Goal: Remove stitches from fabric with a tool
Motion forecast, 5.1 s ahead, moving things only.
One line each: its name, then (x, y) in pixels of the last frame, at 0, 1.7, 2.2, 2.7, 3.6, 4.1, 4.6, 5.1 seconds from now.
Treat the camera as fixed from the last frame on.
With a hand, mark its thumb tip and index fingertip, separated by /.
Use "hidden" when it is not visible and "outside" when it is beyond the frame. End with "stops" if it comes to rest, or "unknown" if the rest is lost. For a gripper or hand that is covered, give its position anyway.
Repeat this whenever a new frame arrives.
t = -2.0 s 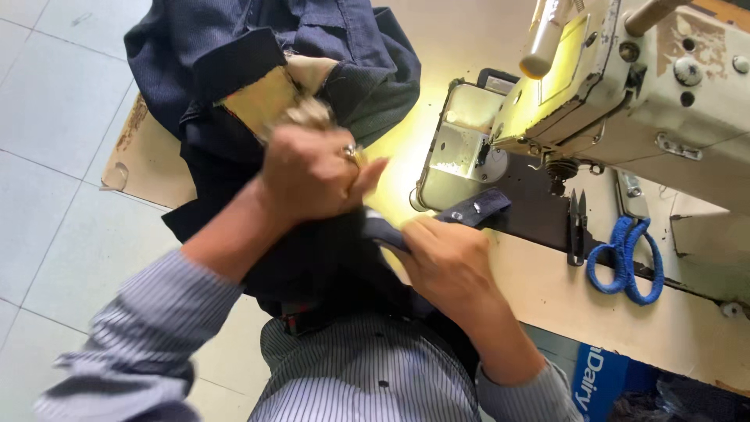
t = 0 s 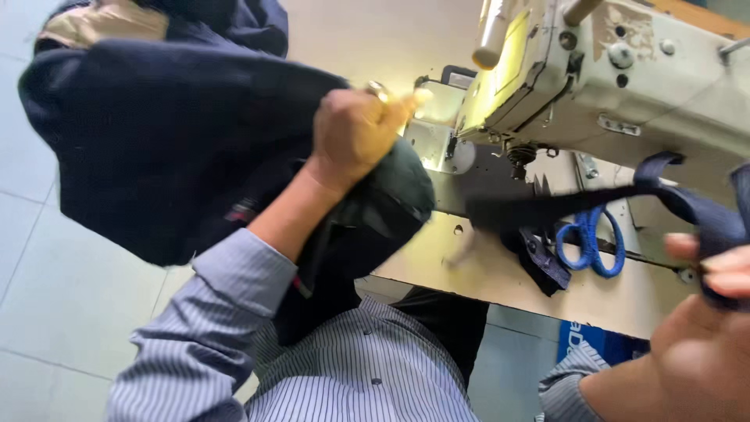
navy blue trousers: (217, 152) (284, 162) (282, 193) (301, 206) (316, 166) (310, 172) (314, 172) (304, 183)
navy fabric strip: (650, 193) (512, 182) (512, 182) (512, 182) (512, 182) (512, 182) (512, 182) (515, 188)
left hand: (414, 96)/(369, 130) (151, 13)/outside (34, 79)/(125, 92) outside (308, 194)/(304, 197) (261, 170)/(256, 176) (299, 167)/(299, 160) (300, 206)/(296, 197)
right hand: (740, 293)/(689, 285) (451, 257)/(434, 265) (424, 265)/(443, 232) (460, 259)/(466, 251) (467, 212)/(465, 214) (458, 233)/(458, 220) (457, 256)/(457, 255) (512, 228)/(517, 218)

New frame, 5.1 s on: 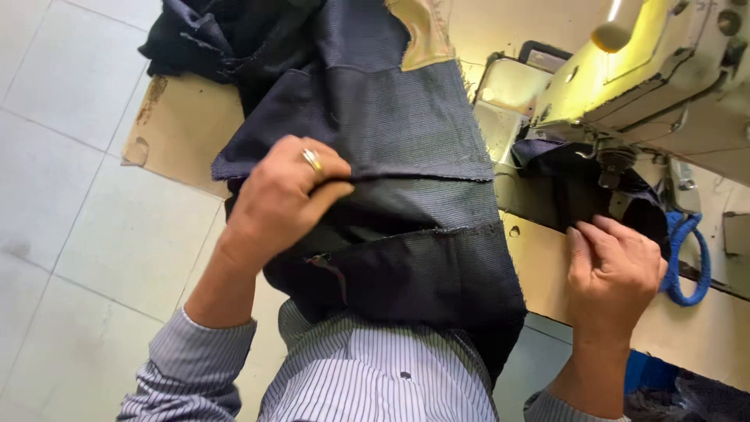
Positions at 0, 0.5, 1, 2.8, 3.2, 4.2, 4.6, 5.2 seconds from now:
navy blue trousers: (357, 158) (367, 137) (343, 133) (358, 137) (344, 125) (333, 127) (331, 130) (336, 122)
navy fabric strip: (592, 188) (607, 181) (629, 191) (603, 201) stops
black thread snips: hidden hidden hidden (493, 168) (501, 165) (553, 189) (483, 164) (468, 208)
left hand: (351, 182)/(348, 172) (415, 197)/(416, 189) (438, 227)/(435, 215) (416, 39)/outside (457, 217)/(445, 199) (421, 164)/(427, 155) (433, 164)/(438, 156) (445, 164)/(450, 161)
right hand: (577, 232)/(586, 222) (570, 205)/(584, 195) (604, 228)/(630, 222) (461, 169)/(471, 158) (457, 160)/(475, 159) (514, 173)/(536, 159) (448, 157)/(448, 158) (473, 181)/(438, 198)

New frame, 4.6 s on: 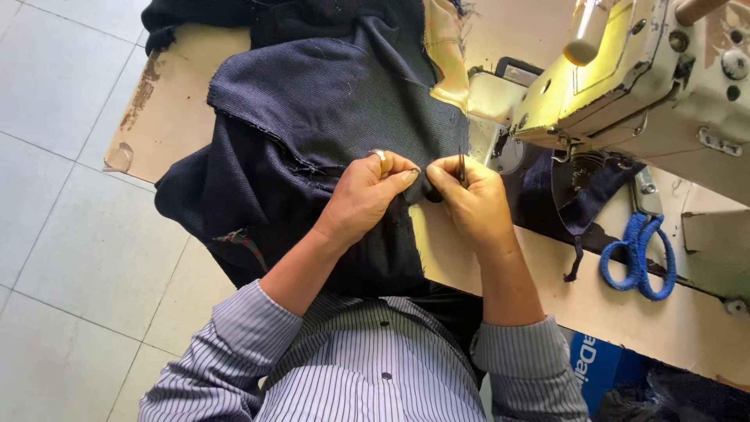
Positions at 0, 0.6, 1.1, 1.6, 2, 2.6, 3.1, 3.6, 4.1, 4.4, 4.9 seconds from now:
black thread snips: (462, 173) (449, 215) (453, 217) (453, 217) (453, 218) (454, 216) (450, 205) (449, 206) (444, 213) (462, 177) (461, 165)
left hand: (415, 174)/(420, 165) (426, 173)/(431, 170) (427, 176)/(433, 175) (426, 176)/(431, 175) (427, 176)/(431, 177) (428, 183)/(432, 174) (427, 185)/(431, 174) (430, 185)/(429, 174) (432, 187)/(430, 175) (427, 184)/(432, 178) (417, 180)/(421, 176)
right hand: (429, 167)/(428, 168) (453, 189)/(421, 206) (453, 190)/(424, 206) (453, 190)/(426, 208) (450, 192)/(423, 210) (449, 183)/(432, 205) (446, 178)/(429, 202) (448, 177)/(429, 201) (436, 178)/(425, 207) (438, 177)/(437, 169) (432, 152)/(426, 170)

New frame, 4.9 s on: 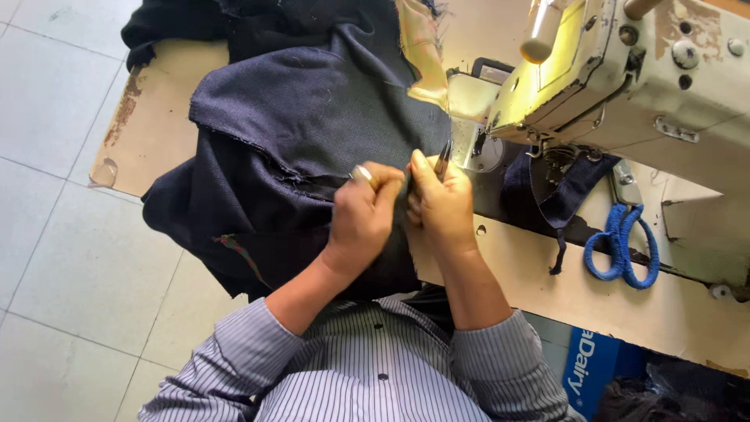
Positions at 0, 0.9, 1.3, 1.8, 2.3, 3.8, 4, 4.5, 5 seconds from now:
navy blue trousers: (305, 141) (302, 143) (305, 141) (304, 144) (300, 103) (285, 132) (288, 138) (317, 144) (322, 150)
black thread snips: (442, 166) (432, 214) (434, 213) (428, 217) (429, 221) (453, 88) (435, 158) (456, 183) (428, 233)
left hand: (399, 183)/(403, 178) (403, 173)/(412, 174) (415, 188)/(416, 175) (407, 195)/(406, 178) (416, 199)/(415, 186) (380, 217)/(351, 198) (352, 193)/(350, 185) (385, 189)/(394, 189) (388, 184)/(397, 186)
right hand: (413, 155)/(408, 173) (426, 182)/(410, 206) (421, 176)/(413, 203) (413, 182)/(408, 207) (411, 177)/(407, 203) (422, 67)/(429, 81) (397, 137)/(413, 99) (422, 182)/(433, 159) (422, 199)/(402, 219)

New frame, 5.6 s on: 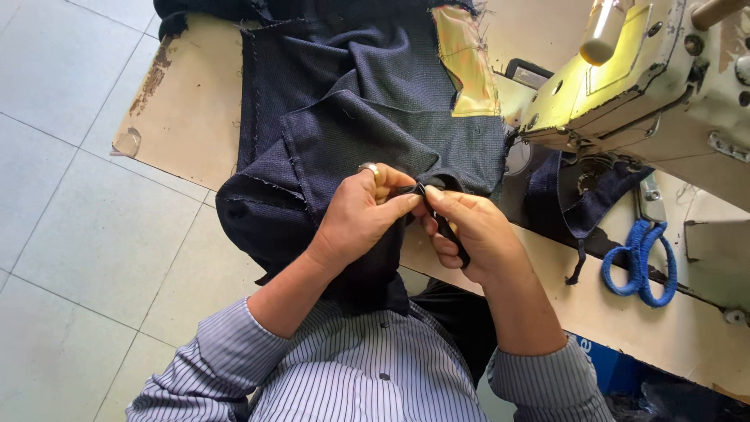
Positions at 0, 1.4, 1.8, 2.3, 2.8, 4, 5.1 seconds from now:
navy blue trousers: (346, 138) (330, 131) (324, 121) (329, 122) (331, 122) (327, 120) (328, 110)
black thread snips: (444, 227) hidden (451, 127) (450, 215) (421, 208) (429, 153) (393, 180)
left hand: (419, 197)/(418, 184) (401, 205)/(379, 218) (383, 176)/(378, 172) (386, 165)/(381, 164) (394, 173)/(388, 174) (380, 152)/(385, 144) (366, 209)/(351, 192)
right hand: (429, 186)/(421, 212) (405, 104)/(415, 130) (422, 115)/(423, 144) (460, 170)/(421, 178) (422, 176)/(394, 202) (388, 151)/(401, 138) (380, 191)/(381, 169)

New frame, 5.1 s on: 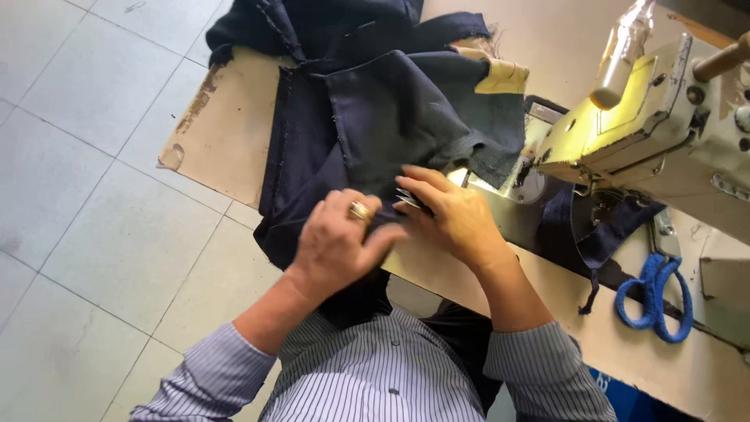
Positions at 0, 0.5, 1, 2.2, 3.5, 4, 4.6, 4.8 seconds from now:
navy blue trousers: (357, 135) (321, 143) (373, 166) (393, 153) (373, 153) (380, 146) (390, 151) (395, 147)
black thread snips: (414, 202) (406, 221) (398, 242) (573, 298) (468, 220) (527, 240) (564, 268) (583, 273)
right hand: (401, 211)/(403, 190) (520, 279)/(554, 305) (387, 240)/(398, 205) (557, 285)/(575, 267) (445, 217)/(461, 191) (493, 216)/(497, 218) (548, 247)/(565, 258) (548, 251)/(590, 241)

